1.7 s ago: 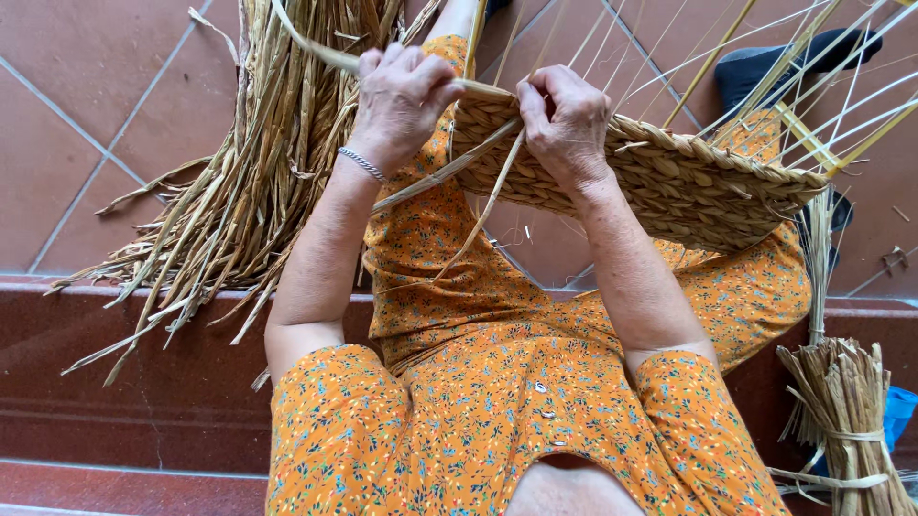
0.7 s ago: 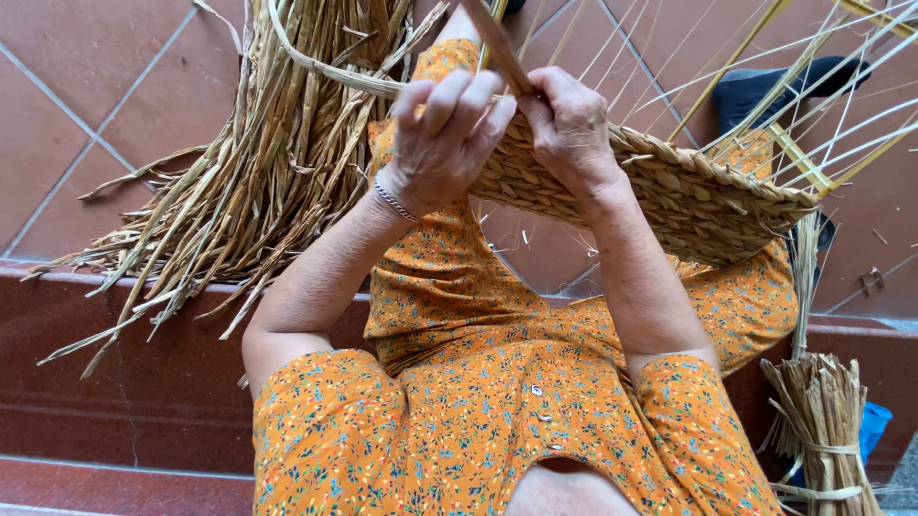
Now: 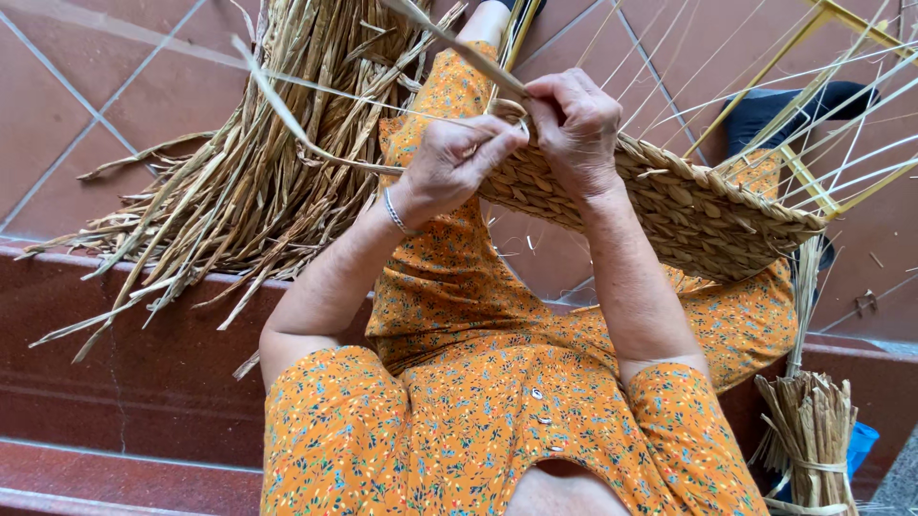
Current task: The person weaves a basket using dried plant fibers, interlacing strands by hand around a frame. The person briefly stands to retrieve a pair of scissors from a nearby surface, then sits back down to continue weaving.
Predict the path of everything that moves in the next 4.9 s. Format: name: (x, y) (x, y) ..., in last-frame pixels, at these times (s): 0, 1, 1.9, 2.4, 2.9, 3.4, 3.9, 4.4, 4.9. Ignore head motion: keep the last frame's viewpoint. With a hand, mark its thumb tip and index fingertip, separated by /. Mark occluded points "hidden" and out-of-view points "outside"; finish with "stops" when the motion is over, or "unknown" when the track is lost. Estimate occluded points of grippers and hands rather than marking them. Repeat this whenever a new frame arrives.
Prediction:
long dried fiber weaving strand: (308, 143) (431, 86) (461, 111) (453, 127) (414, 117) (440, 124) stops
left hand: (515, 136)/(524, 130) (451, 91)/(453, 79) (466, 87)/(447, 93) (505, 78)/(509, 78) (501, 74)/(508, 56) (491, 78)/(479, 57) (431, 18)/(442, 19) outside/(375, 14) unknown
right hand: (532, 90)/(533, 83) (508, 128)/(506, 100) (549, 79)/(565, 48) (519, 74)/(539, 42) (491, 108)/(512, 82) (544, 127)/(545, 120) stops

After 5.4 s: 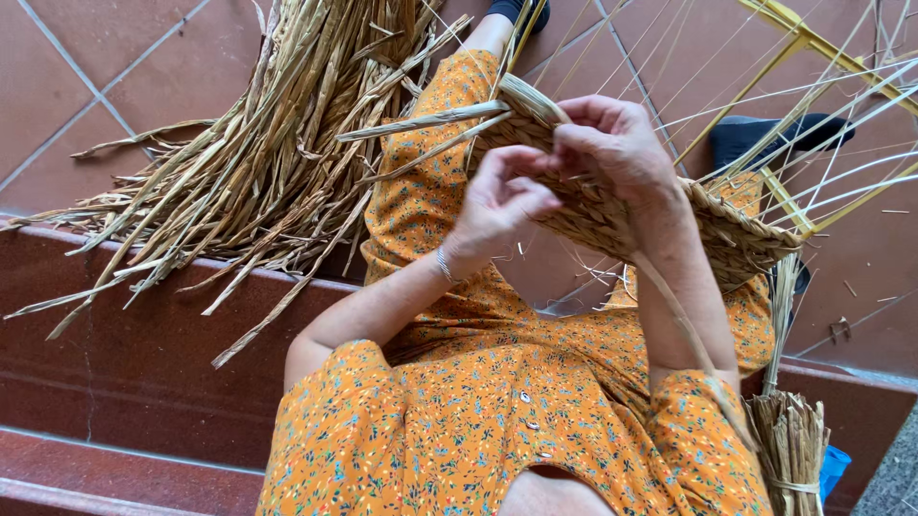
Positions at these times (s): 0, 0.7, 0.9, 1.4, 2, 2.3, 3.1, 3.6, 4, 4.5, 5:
partly woven basket on a yellow frame: (677, 208) (664, 207) (664, 206) (661, 201) (683, 198) (638, 180) (675, 194) (683, 189) (665, 187) stops
long dried fiber weaving strand: (423, 122) (468, 133) (444, 58) (510, 116) (523, 182) (532, 182) (508, 191) (519, 182) (494, 180) (430, 177) (430, 177)
handful of dried plant fibers: hidden hidden hidden hidden hidden hidden (329, 102) (358, 124) (514, 127) (627, 189) (301, 154)
left hand: (546, 192)/(539, 152) (509, 86)/(509, 85) (501, 81)/(500, 75) (508, 75)/(496, 69) (540, 74)/(556, 83) (557, 62)/(575, 78) (344, 63)/(327, 48) (357, 133)/(355, 131) (513, 157)/(495, 112) (624, 205)/(669, 157) (324, 157)/(322, 162)
right hand: (566, 129)/(555, 115) (578, 148)/(582, 154) (581, 148)/(581, 154) (515, 188)/(524, 185) (564, 63)/(566, 71) (562, 69)/(559, 58) (559, 104)/(581, 100) (575, 61)/(579, 60) (568, 159)/(549, 130) (830, 231)/(819, 92) (588, 121)/(574, 137)

